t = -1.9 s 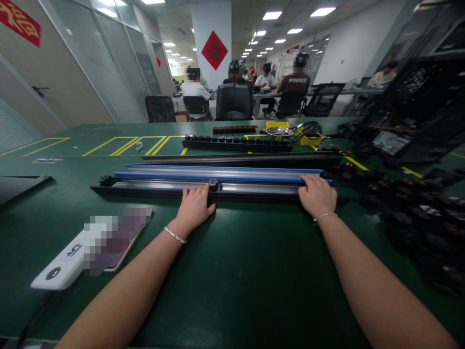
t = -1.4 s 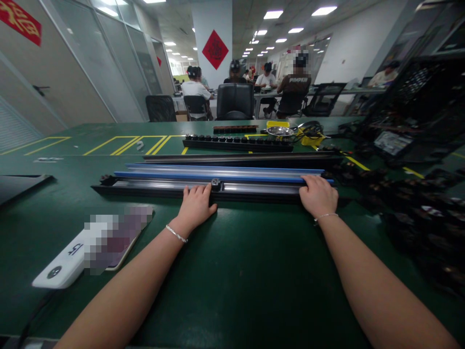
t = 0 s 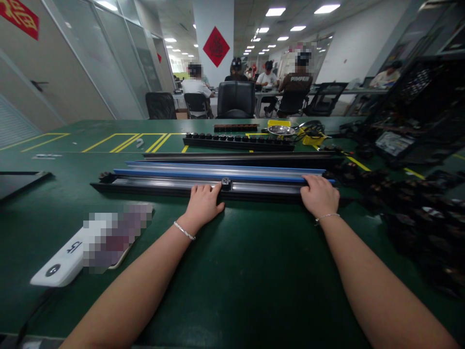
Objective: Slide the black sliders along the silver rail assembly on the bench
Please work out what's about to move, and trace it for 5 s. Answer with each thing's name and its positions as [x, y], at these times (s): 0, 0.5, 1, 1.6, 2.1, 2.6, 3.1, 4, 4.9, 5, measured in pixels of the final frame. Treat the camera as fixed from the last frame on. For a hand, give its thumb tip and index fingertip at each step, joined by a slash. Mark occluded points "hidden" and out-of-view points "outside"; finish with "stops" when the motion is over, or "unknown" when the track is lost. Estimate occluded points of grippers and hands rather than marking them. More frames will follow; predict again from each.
small black slider: [226, 183] [228, 183] [230, 184] [232, 184] [234, 184] [235, 184] [238, 185] [243, 185] [252, 185] [253, 186]
right hand: [307, 186]/[301, 176] [270, 193]/[263, 181] [247, 201]/[236, 187] [246, 201]/[237, 189] [248, 199]/[239, 189] [250, 199]/[241, 189] [252, 199]/[243, 190] [257, 199]/[250, 190] [266, 199]/[257, 190] [266, 198]/[258, 190]

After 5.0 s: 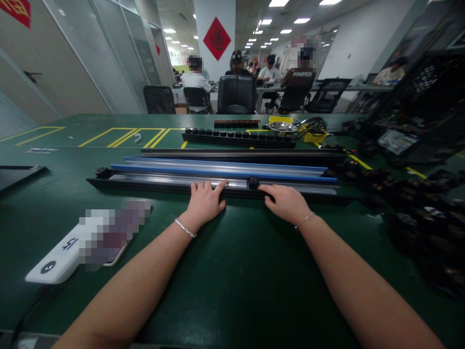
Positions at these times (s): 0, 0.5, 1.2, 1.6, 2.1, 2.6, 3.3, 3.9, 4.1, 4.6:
small black slider: [254, 183] [257, 183] [263, 183] [269, 184] [272, 184] [280, 182] [284, 183] [290, 183] [290, 182] [295, 182]
right hand: [266, 196]/[258, 188] [270, 194]/[262, 189] [273, 194]/[268, 190] [276, 193]/[273, 192] [278, 185]/[278, 184] [273, 183]/[274, 179] [278, 184]/[279, 180] [284, 184]/[283, 180] [284, 183]/[284, 180] [288, 184]/[288, 181]

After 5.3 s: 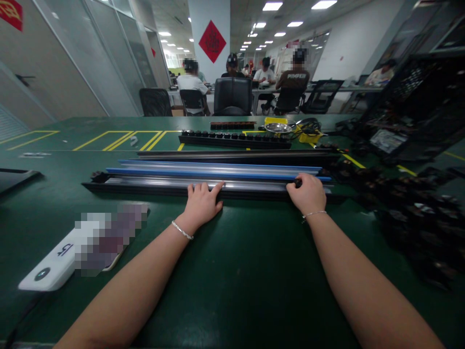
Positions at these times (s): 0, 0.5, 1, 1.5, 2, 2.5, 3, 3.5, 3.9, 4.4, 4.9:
small black slider: [299, 182] [306, 181] [311, 181] [315, 181] [319, 181] [321, 181] [323, 181] [329, 182] [334, 182] [339, 182] [346, 183]
right hand: [292, 184]/[293, 181] [301, 184]/[301, 181] [305, 185]/[306, 182] [308, 185]/[309, 181] [312, 184]/[313, 181] [313, 184]/[314, 181] [316, 185]/[317, 181] [320, 185]/[322, 182] [324, 185]/[327, 181] [328, 185]/[332, 181] [333, 185]/[339, 180]

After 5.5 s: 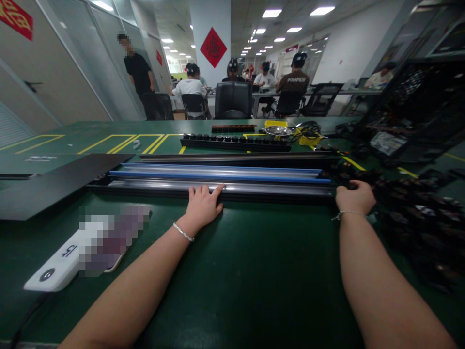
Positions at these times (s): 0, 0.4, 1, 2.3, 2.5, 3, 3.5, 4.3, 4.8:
small black slider: [103, 180] [103, 180] [103, 180] [108, 178] [108, 177] [114, 178] [116, 177] [128, 178] [138, 181]
left hand: [222, 204]/[222, 185] [222, 204]/[222, 185] [221, 206]/[219, 185] [116, 179]/[100, 178] [119, 181]/[102, 177] [120, 180]/[111, 181] [126, 181]/[117, 183] [136, 181]/[126, 183] [143, 178]/[133, 183]
right hand: [342, 190]/[350, 183] [350, 190]/[356, 184] [342, 183]/[337, 176] [319, 184]/[316, 178] stops

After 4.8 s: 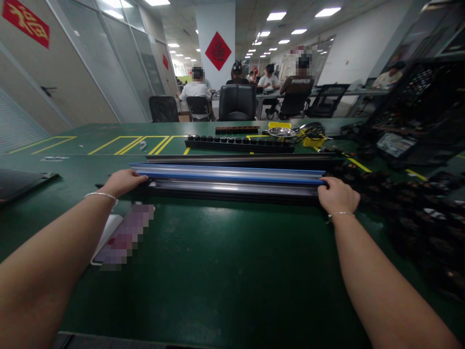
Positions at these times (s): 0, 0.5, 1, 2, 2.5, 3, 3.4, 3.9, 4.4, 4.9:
small black slider: [144, 180] [149, 181] [159, 182] [168, 183] [173, 184] [175, 183] [177, 184] [179, 184] [183, 185] [183, 184]
left hand: [149, 177]/[139, 182] [151, 180]/[143, 182] [160, 180]/[152, 183] [167, 181]/[158, 183] [172, 182]/[164, 184] [173, 181]/[163, 185] [176, 181]/[167, 186] [176, 183]/[170, 186] [182, 184]/[173, 187] [180, 186]/[179, 185]
right hand: [323, 185]/[319, 180] [323, 186]/[319, 180] [323, 186]/[319, 180] [323, 185]/[319, 180] [324, 185]/[319, 180] [294, 184]/[291, 178] stops

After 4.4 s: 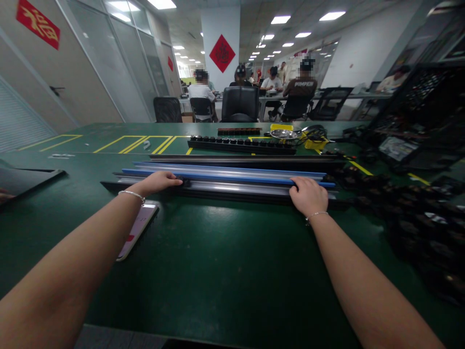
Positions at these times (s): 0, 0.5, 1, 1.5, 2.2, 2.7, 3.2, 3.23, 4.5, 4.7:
small black slider: [185, 183] [185, 182] [189, 183] [196, 184] [192, 182] [195, 183] [199, 184] [199, 184] [209, 183] [210, 183]
left hand: [184, 183]/[175, 185] [183, 184]/[181, 184] [185, 184]/[183, 185] [194, 185]/[185, 186] [198, 183]/[190, 182] [200, 182]/[194, 183] [204, 183]/[199, 183] [204, 183]/[199, 183] [210, 187]/[207, 183] [210, 187]/[208, 183]

